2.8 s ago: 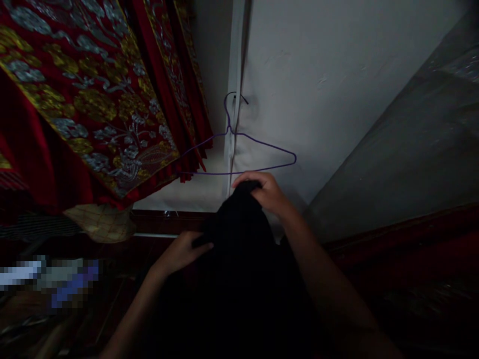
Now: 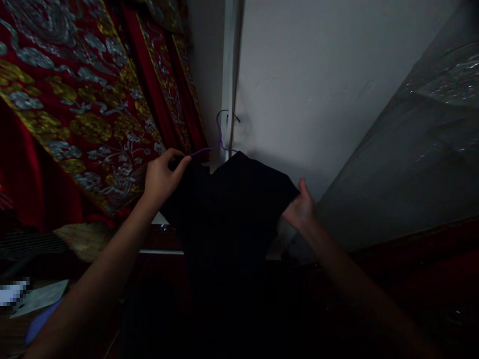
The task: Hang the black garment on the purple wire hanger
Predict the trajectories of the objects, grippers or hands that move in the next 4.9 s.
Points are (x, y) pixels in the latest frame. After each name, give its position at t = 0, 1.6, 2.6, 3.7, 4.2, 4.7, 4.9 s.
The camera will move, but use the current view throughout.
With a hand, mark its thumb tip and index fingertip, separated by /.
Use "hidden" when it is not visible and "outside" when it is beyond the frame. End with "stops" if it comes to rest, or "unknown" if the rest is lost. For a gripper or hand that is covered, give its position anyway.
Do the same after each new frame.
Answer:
black garment: (228, 229) (217, 220) (206, 237) (206, 242) (225, 242) stops
purple wire hanger: (223, 156) (250, 146) (231, 165) stops
right hand: (299, 174)/(268, 181) (266, 185)/(283, 160) (226, 244)/(225, 248) (225, 256)/(224, 265) (227, 260)/(227, 272) (231, 251)/(229, 262) (236, 229)/(232, 238)

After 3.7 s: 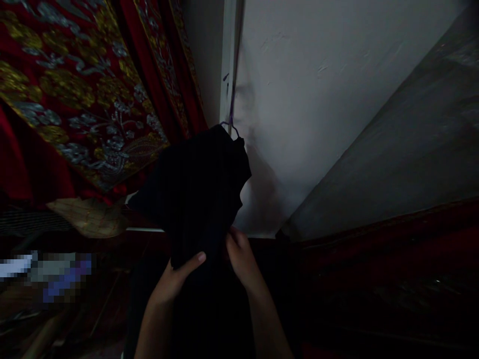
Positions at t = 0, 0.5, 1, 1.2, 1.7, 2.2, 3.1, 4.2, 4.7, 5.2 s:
black garment: (204, 219) (223, 220) (224, 219) (222, 219) (221, 213) (228, 215) (214, 207) (217, 276) (219, 251) (214, 233)
left hand: (202, 248)/(197, 241) (213, 238)/(209, 224) (226, 236)/(229, 238) (225, 238)/(227, 239) (230, 237)/(232, 239) (232, 149)/(235, 139) (136, 186)/(138, 194) (210, 217)/(217, 193) (191, 243)/(193, 244) (166, 206)/(162, 213)
right hand: (222, 232)/(222, 241) (224, 236)/(224, 246) (229, 227)/(226, 238) (234, 207)/(230, 216) (236, 147)/(232, 157) (240, 142)/(237, 154) (222, 218)/(226, 225) (215, 235)/(207, 231) (240, 188)/(224, 179) (249, 177)/(246, 181)

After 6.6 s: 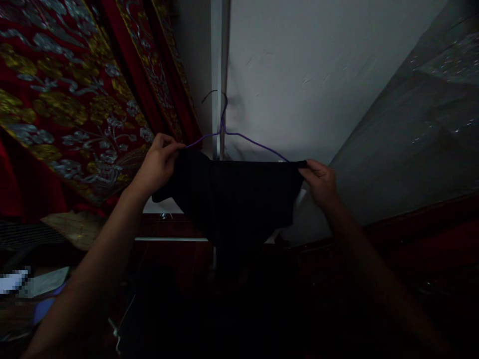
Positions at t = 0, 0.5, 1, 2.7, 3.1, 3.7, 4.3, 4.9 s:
black garment: (232, 219) (245, 215) (233, 216) (151, 274) (198, 210) (205, 229) (183, 229) (184, 231)
purple wire hanger: (225, 147) (221, 144) (221, 146) (162, 200) (209, 124) (209, 151) stops
left hand: (179, 152)/(188, 149) (182, 151)/(190, 148) (177, 155)/(170, 156) (188, 183)/(191, 166) (137, 199)/(159, 199) (176, 231)/(176, 227) (179, 253)/(175, 244) (167, 245)/(156, 240)

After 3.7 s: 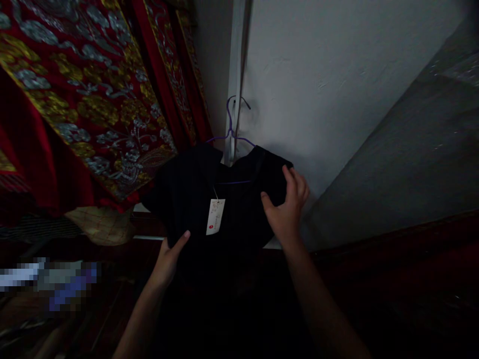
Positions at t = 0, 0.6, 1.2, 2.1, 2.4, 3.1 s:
black garment: (219, 229) (197, 228) (198, 230) (216, 223) (215, 224) (229, 218)
left hand: (189, 230)/(188, 227) (192, 252)/(187, 243) (180, 243)/(170, 238) (216, 248)/(213, 241) (211, 247)/(205, 241) (227, 240)/(229, 242)
right hand: (265, 193)/(279, 170) (226, 209)/(224, 206) (220, 212)/(202, 222) (229, 236)/(228, 238) (230, 244)/(229, 248) (233, 222)/(229, 227)

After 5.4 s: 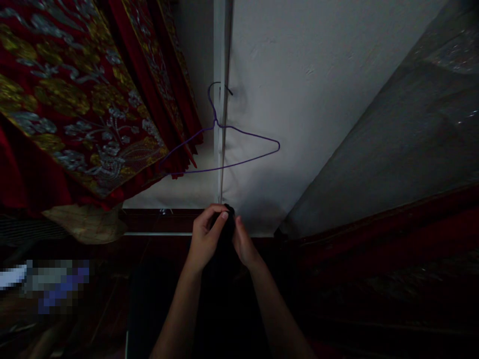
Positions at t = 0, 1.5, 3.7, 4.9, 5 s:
black garment: (222, 264) (214, 223) (229, 210) (196, 250) (200, 252)
purple wire hanger: (219, 144) (220, 145) (219, 139) (187, 189) (196, 195)
left hand: (227, 213)/(229, 214) (180, 170)/(170, 182) (167, 159)/(170, 160) (213, 162)/(229, 158) (228, 172)/(248, 155)
right hand: (233, 216)/(216, 220) (235, 174)/(239, 180) unknown

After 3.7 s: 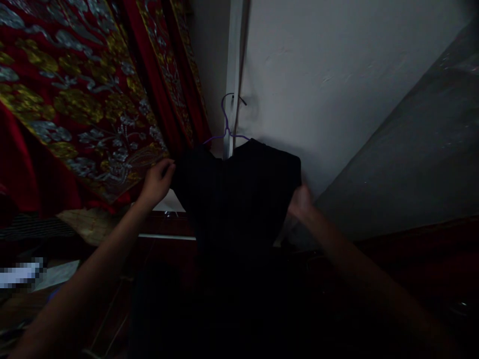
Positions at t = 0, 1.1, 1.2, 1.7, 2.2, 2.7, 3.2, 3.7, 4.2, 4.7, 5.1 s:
black garment: (236, 219) (203, 269) (208, 274) (209, 239) (222, 215) (204, 222) (204, 224) (211, 229) (229, 225) (228, 217) (227, 226)
purple wire hanger: (228, 146) (196, 203) (207, 214) (237, 175) (234, 142) (234, 149) stops
left hand: (175, 165)/(178, 166) (224, 176)/(239, 169) (241, 188)/(260, 168) (191, 168)/(203, 165) (186, 204)/(188, 195) (187, 233)/(185, 226) (194, 253)/(191, 244) (185, 243)/(159, 229) (223, 240)/(224, 240) (235, 235)/(237, 238) (232, 166)/(237, 168)

